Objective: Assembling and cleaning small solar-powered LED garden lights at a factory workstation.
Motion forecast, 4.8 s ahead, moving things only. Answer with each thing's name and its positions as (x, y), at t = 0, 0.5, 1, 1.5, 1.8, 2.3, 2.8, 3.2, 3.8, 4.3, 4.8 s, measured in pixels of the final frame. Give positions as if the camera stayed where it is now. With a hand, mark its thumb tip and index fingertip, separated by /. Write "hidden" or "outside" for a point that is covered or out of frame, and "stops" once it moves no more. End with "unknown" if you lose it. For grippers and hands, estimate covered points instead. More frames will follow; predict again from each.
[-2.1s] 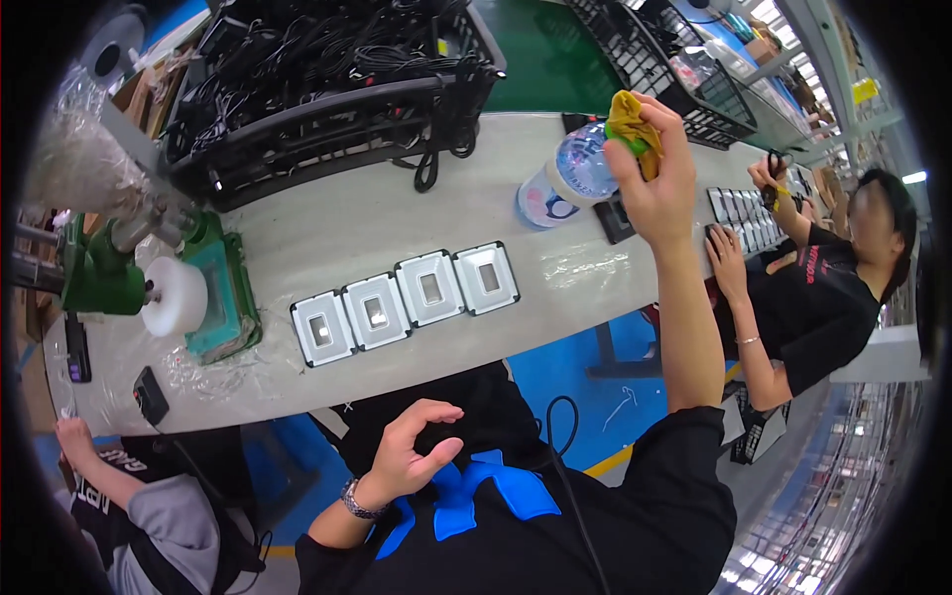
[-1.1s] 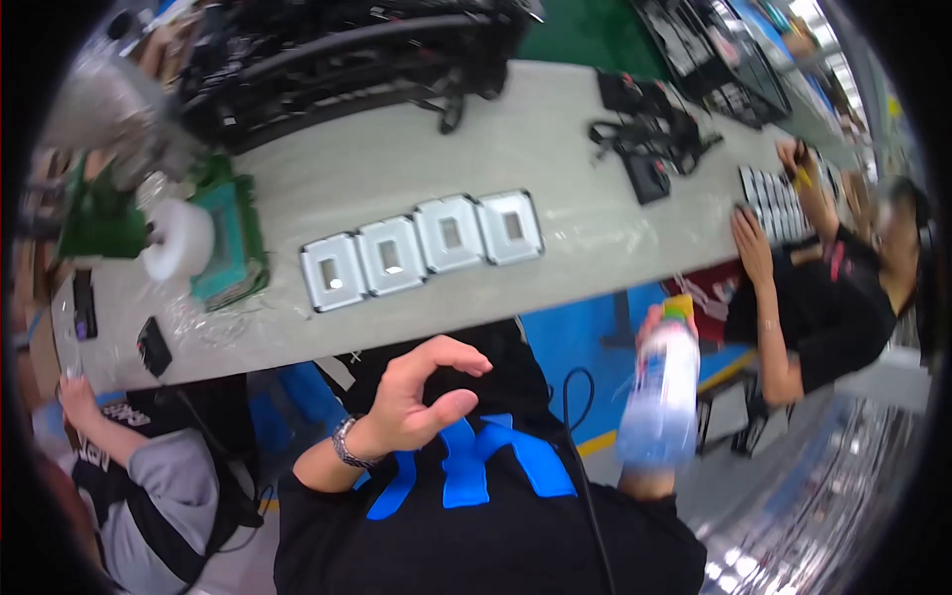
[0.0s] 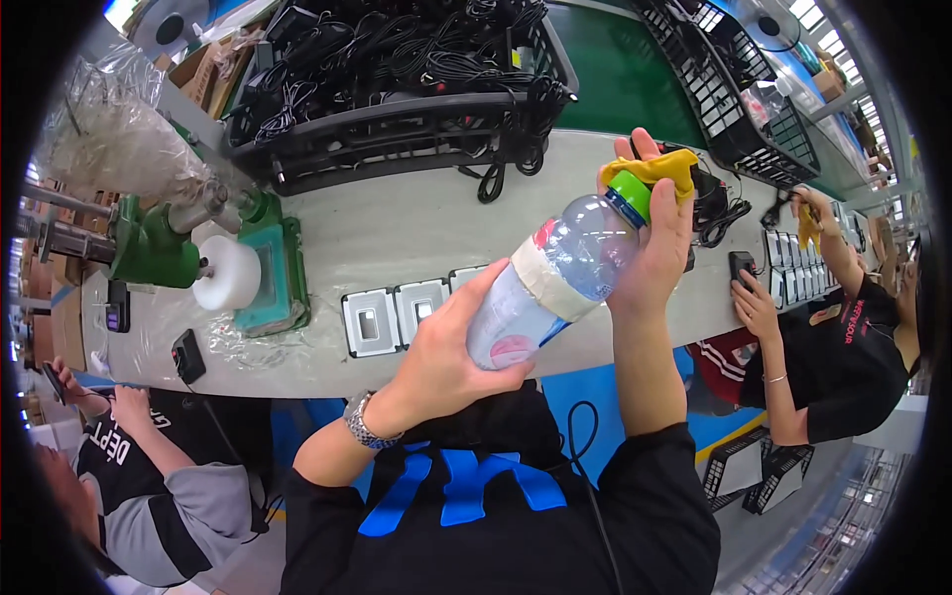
clear plastic bottle with green cap: (553, 277) (531, 200) (560, 227) (584, 192) (585, 200) stops
yellow cleaning cloth: (657, 168) (629, 148) (693, 212) (655, 250) (632, 300) (617, 301) (619, 298) (617, 288) (634, 330) (366, 362) (320, 398)
black LED lamp housing with cable: hidden hidden hidden hidden (526, 52) (494, 57) (442, 25) outside (269, 363) (296, 407) (314, 422)
left hand: (528, 362)/(507, 258) (393, 251)/(447, 148) (484, 264)/(502, 183) (562, 246)/(550, 172) (501, 117)/(498, 72) (493, 39)/(474, 38) (396, 8)/(449, 6) outside (328, 423)/(271, 258) (357, 440)/(277, 351) (268, 423)/(305, 378)
right hand: (665, 180)/(653, 143) (622, 151)/(564, 115) (698, 240)/(684, 187) (676, 249)/(668, 222) (645, 292)/(645, 275) (631, 297)/(633, 277) (631, 291)/(632, 271) (627, 281)/(630, 262) (647, 334)/(658, 304) (366, 369)/(353, 332) (340, 400)/(308, 393)

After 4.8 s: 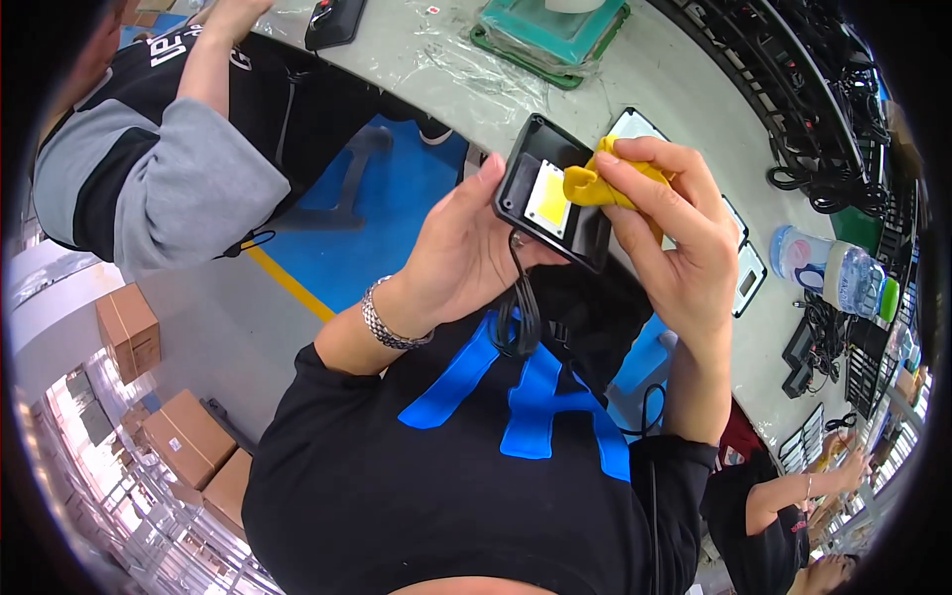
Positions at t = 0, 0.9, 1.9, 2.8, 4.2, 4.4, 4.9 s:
yellow cleaning cloth: (602, 181) (580, 212) (589, 241) (584, 248) (651, 301) (640, 302) (636, 303)
black LED lamp housing with cable: (556, 196) (563, 221) (589, 214) (599, 204) (633, 127) (642, 98) (667, 69)
left hand: (472, 143)/(543, 140) (524, 222)/(586, 202) (548, 224)/(599, 192) (563, 206)/(606, 180) (635, 153)/(652, 105) (639, 129)/(664, 88) (674, 99)/(687, 47)
right hand: (618, 205)/(603, 163) (580, 230)/(582, 200) (601, 259)/(602, 236) (619, 268)/(614, 241) (644, 310)/(654, 285) (635, 310)/(644, 286) (636, 304)/(641, 287)

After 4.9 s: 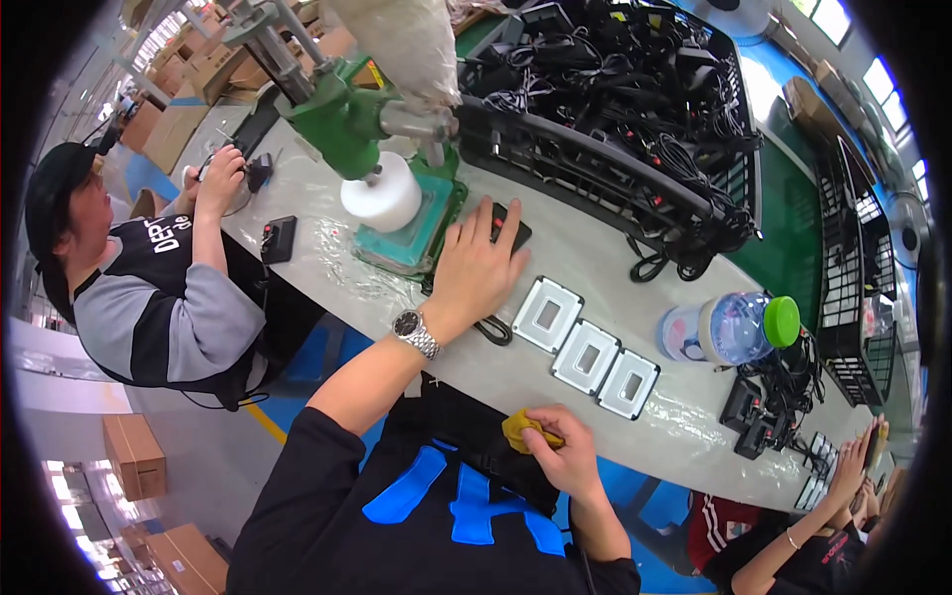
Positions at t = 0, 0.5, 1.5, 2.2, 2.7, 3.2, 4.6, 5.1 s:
yellow cleaning cloth: (525, 431) (539, 431) (593, 441) (590, 439) (584, 439) (561, 469) (478, 415) (481, 422)
black LED lamp housing with cable: (503, 229) (496, 233) (484, 240) stops
black LED lamp housing with cable: hidden hidden hidden (606, 5) outside (539, 412) (463, 427) (482, 406)
left hand: (519, 251)/(513, 202) (601, 209)/(615, 148) outside (627, 12)/(600, 11) (776, 64)/outside (538, 495)/(566, 330) (423, 421)/(485, 373) (447, 389)/(495, 369)
right hand: (525, 432)/(527, 417) (555, 424)/(567, 397) (599, 445)/(601, 425) (606, 439)/(612, 425) (604, 437)/(612, 421) (585, 461)/(599, 435) (477, 420)/(475, 413) (488, 410)/(484, 401)

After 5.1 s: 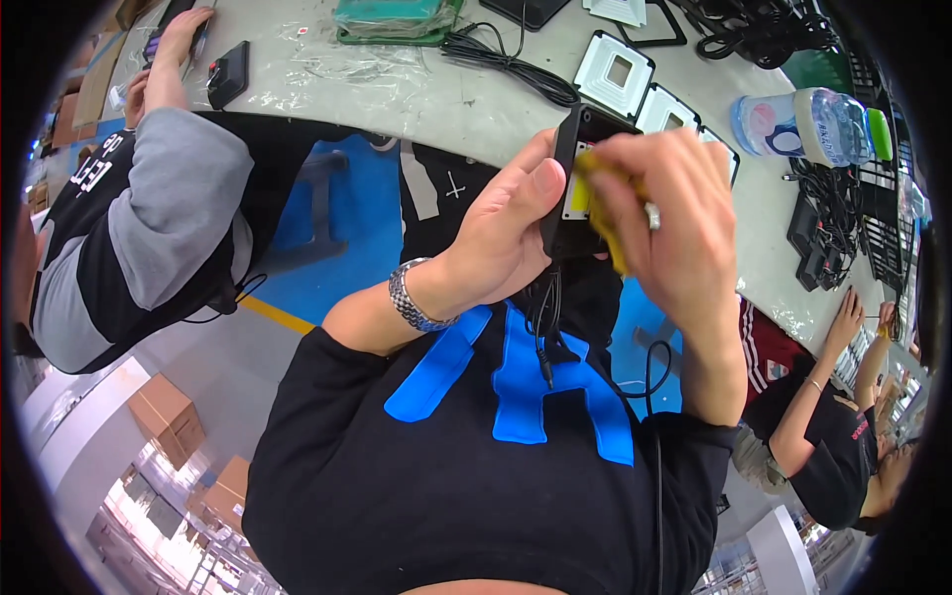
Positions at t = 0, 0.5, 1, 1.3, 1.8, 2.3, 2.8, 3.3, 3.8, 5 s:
yellow cleaning cloth: (598, 205) (597, 200) (691, 230) (693, 240) (695, 248) (693, 246) (693, 234) (650, 182) (665, 195) (646, 159)
black LED lamp housing with cable: (586, 184) (590, 174) (613, 90) (617, 59) (621, 67) (618, 68) (611, 78) (613, 100) (609, 95) (599, 107)
left hand: (540, 158)/(589, 136) (558, 155)/(590, 143) (643, 128)/(609, 61) (631, 87)/(614, 36) (635, 98)/(621, 48) (632, 93)/(620, 48) (621, 103)/(617, 55) (609, 135)/(607, 70) (606, 135)/(608, 66) (557, 160)/(555, 84)
right hand: (600, 187)/(604, 169) (609, 179)/(613, 165) (704, 227)/(705, 208) (700, 242)/(707, 226) (692, 251)/(708, 232) (689, 249)/(708, 228) (693, 221)/(688, 175) (666, 134)/(649, 118) (670, 146)/(644, 106) (645, 157)/(626, 80)

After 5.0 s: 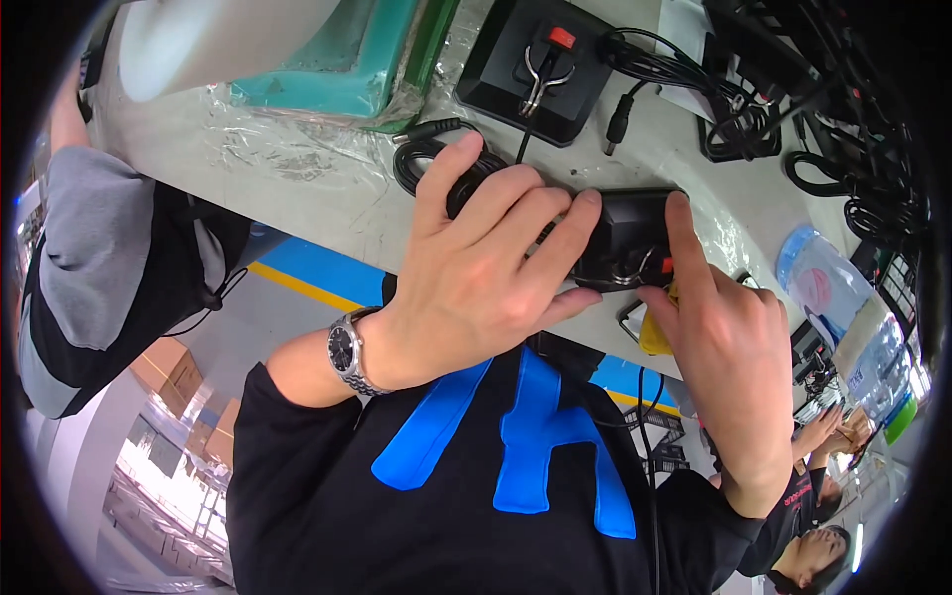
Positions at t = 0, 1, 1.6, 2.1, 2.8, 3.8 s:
yellow cleaning cloth: (657, 327) (636, 329) (649, 324) (708, 428) (644, 364) (630, 367)
black LED lamp housing with cable: (628, 238) (637, 234) (653, 233) (662, 235) (649, 226) (640, 292)
left hand: (556, 292)/(578, 209) (564, 279)/(588, 189) (541, 248)/(557, 245) (608, 271)/(700, 226) (609, 263)/(681, 209) (661, 334)/(666, 227)
right hand: (661, 306)/(678, 203) (643, 302)/(631, 197) (655, 284)/(641, 188) (690, 418)/(731, 415) (621, 348)/(651, 312) (576, 354)/(698, 230)

